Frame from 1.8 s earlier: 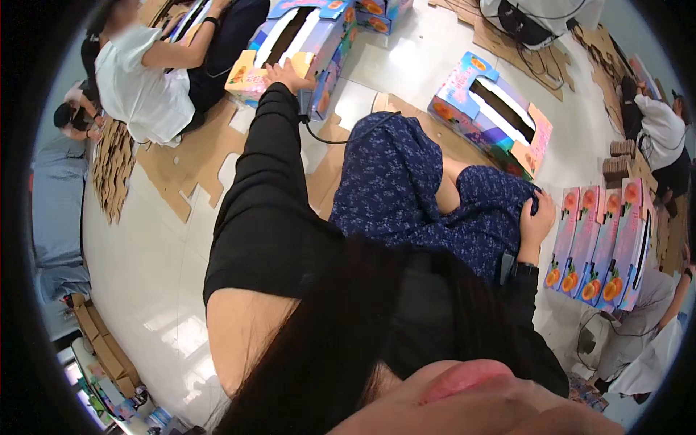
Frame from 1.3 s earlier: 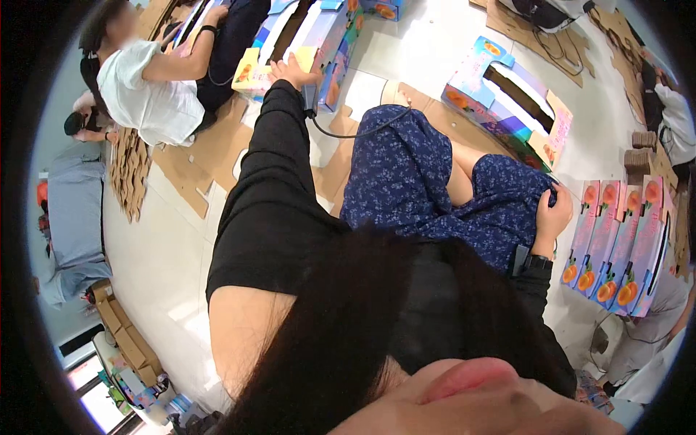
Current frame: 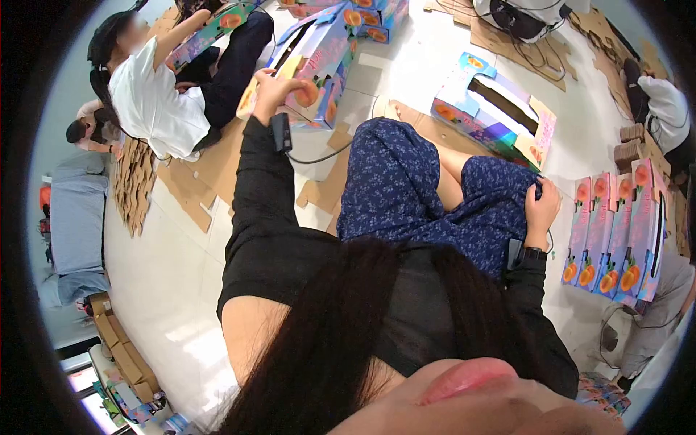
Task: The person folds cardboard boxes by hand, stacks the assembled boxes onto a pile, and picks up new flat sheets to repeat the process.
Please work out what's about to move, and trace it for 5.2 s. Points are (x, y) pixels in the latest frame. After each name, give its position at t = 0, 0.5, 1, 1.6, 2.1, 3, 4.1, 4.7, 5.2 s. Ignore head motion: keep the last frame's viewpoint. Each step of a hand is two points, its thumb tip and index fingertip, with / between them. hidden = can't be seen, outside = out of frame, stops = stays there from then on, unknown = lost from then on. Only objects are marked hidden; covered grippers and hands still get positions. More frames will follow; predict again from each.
colorful peach-print cardboard box: (299, 63) (443, 40) (525, 107) (481, 98) stops
colorful peach-print cardboard box: (335, 96) (335, 96) (335, 96) (335, 96) (335, 96) (294, 71) (324, 69) (564, 134) (548, 137)
left hand: (302, 82)/(274, 71) (408, 89)/(391, 38) (467, 105)/(481, 70) (469, 98)/(429, 63) (436, 81)/(432, 75) (326, 100)/(298, 83) (291, 91)/(280, 85) (510, 139)/(539, 99) (507, 145)/(530, 100)
right hand: (534, 186)/(540, 179) (535, 188)/(544, 181) (542, 192)/(556, 185) (539, 188)/(543, 185) (536, 187)/(542, 183) (533, 181)/(539, 177) (536, 185)/(542, 182) stops

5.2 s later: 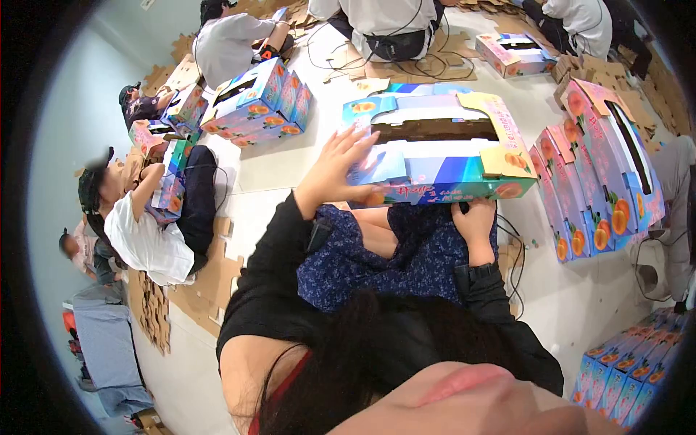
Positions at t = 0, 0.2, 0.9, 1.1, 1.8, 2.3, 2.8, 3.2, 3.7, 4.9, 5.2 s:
colorful peach-print cardboard box: (408, 88) (408, 88) (408, 88) (408, 88) (408, 88) (408, 88) (408, 88) (408, 88) (408, 88) (408, 88) (383, 112)
colorful peach-print cardboard box: (437, 147) (433, 148) (405, 115) (403, 114) (396, 108) (396, 106) (338, 96) (267, 83) (226, 80) (232, 90) (232, 90)
left hand: (375, 188)/(376, 135) (352, 190)/(319, 152) (332, 181)/(330, 175) (337, 185)/(338, 180) (350, 192)/(351, 190) (348, 192)/(351, 190) (348, 193)/(349, 189) (356, 178)/(360, 180) (366, 175)/(367, 176) (346, 174)/(350, 175) (362, 192)/(360, 193)
right hand: (457, 201)/(461, 193) (454, 202)/(459, 192) (416, 147)/(427, 159) (420, 140)/(418, 155) (427, 141)/(433, 101) (431, 152)/(425, 101) (367, 141)/(342, 97) (266, 104)/(267, 69) (218, 97)/(219, 73) (429, 162)/(440, 126) (433, 159)/(446, 130)

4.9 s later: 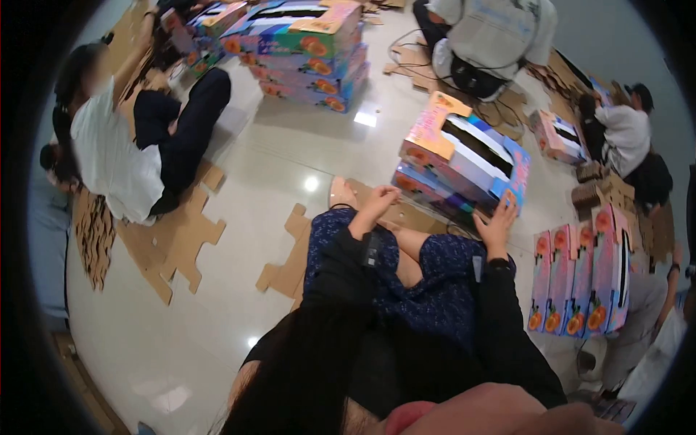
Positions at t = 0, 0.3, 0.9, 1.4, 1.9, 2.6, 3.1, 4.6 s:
colorful peach-print cardboard box: (465, 152) (463, 147) (460, 147) (454, 147) (456, 151) (463, 153) (483, 145) (624, 275)
left hand: (398, 191)/(397, 191) (403, 213)/(397, 212) (402, 241)/(395, 237) (402, 240)/(396, 237) (403, 241)/(397, 237) (400, 239)/(395, 233) (403, 243)/(397, 236) (405, 244)/(399, 240)
right hand: (478, 215)/(507, 192) (482, 214)/(507, 196) (496, 215)/(518, 209) (517, 206)/(500, 210) (512, 203)/(515, 209) (482, 202)/(499, 188) (494, 193)/(504, 164) (619, 271)/(630, 268)

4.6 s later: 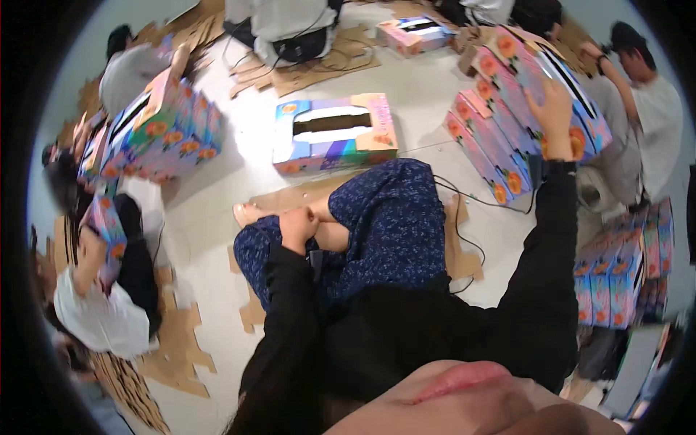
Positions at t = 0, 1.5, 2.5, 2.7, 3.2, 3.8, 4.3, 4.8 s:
colorful peach-print cardboard box: (334, 133) (324, 134) (150, 52) (117, 74) (130, 114) (130, 108) stops
left hand: (314, 217)/(309, 217) (319, 208)/(313, 212) (312, 192)/(313, 190) (307, 185)/(309, 183) (314, 185)/(315, 184) (321, 191)/(322, 189) (325, 195)/(326, 193) (325, 203)/(323, 199)
right hand: (527, 89)/(538, 78) (363, 157)/(350, 126) (171, 62)/(158, 29) (122, 90)/(114, 61) (136, 122)/(123, 107) (235, 191)/(218, 186) (408, 169)/(417, 162) (438, 159)/(447, 155)

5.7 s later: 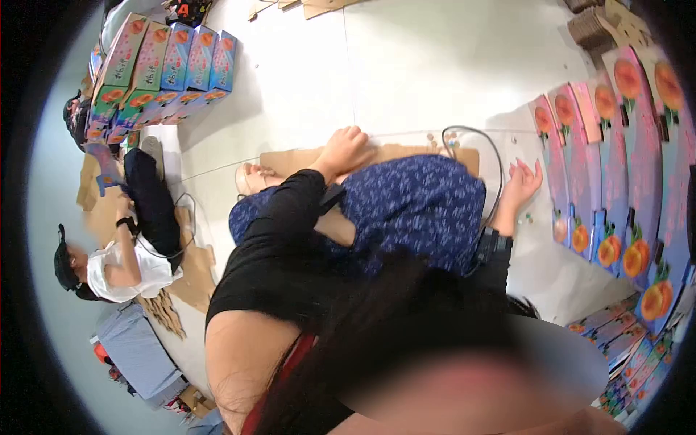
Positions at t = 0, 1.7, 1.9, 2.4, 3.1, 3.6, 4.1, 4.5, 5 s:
left hand: (373, 155)/(366, 139) (371, 144)/(381, 135) (371, 144)/(380, 131) (363, 146)/(373, 132) (348, 152)/(358, 137) (338, 157)/(349, 141) (349, 156)/(357, 140) (372, 155)/(374, 130) (358, 144)/(354, 119)
right hand: (516, 167)/(536, 163) outside outside outside outside outside outside (439, 70)/(437, 66) (489, 199)/(498, 192)

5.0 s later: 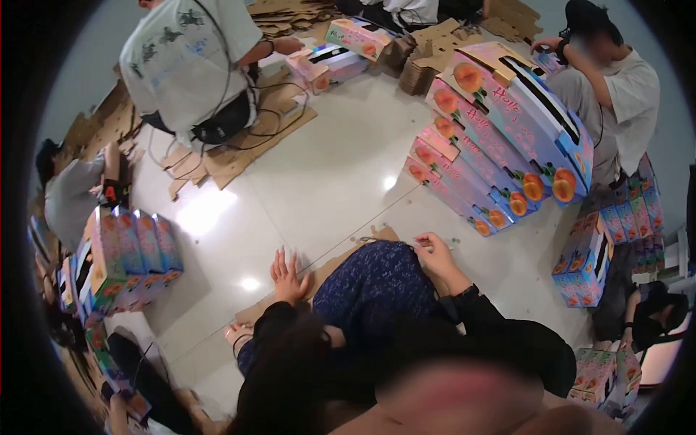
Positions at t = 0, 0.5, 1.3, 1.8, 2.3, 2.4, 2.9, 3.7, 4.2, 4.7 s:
left hand: (307, 272)/(295, 255) (315, 286)/(310, 286) (317, 299)/(314, 298) (318, 298)/(314, 297) (318, 297)/(314, 297) (318, 297)/(314, 297) (318, 298)/(314, 297) (317, 307)/(313, 306) (271, 380)/(256, 369) (276, 431)/(264, 423)
right hand: (414, 248)/(417, 240) (378, 277)/(380, 259) stops

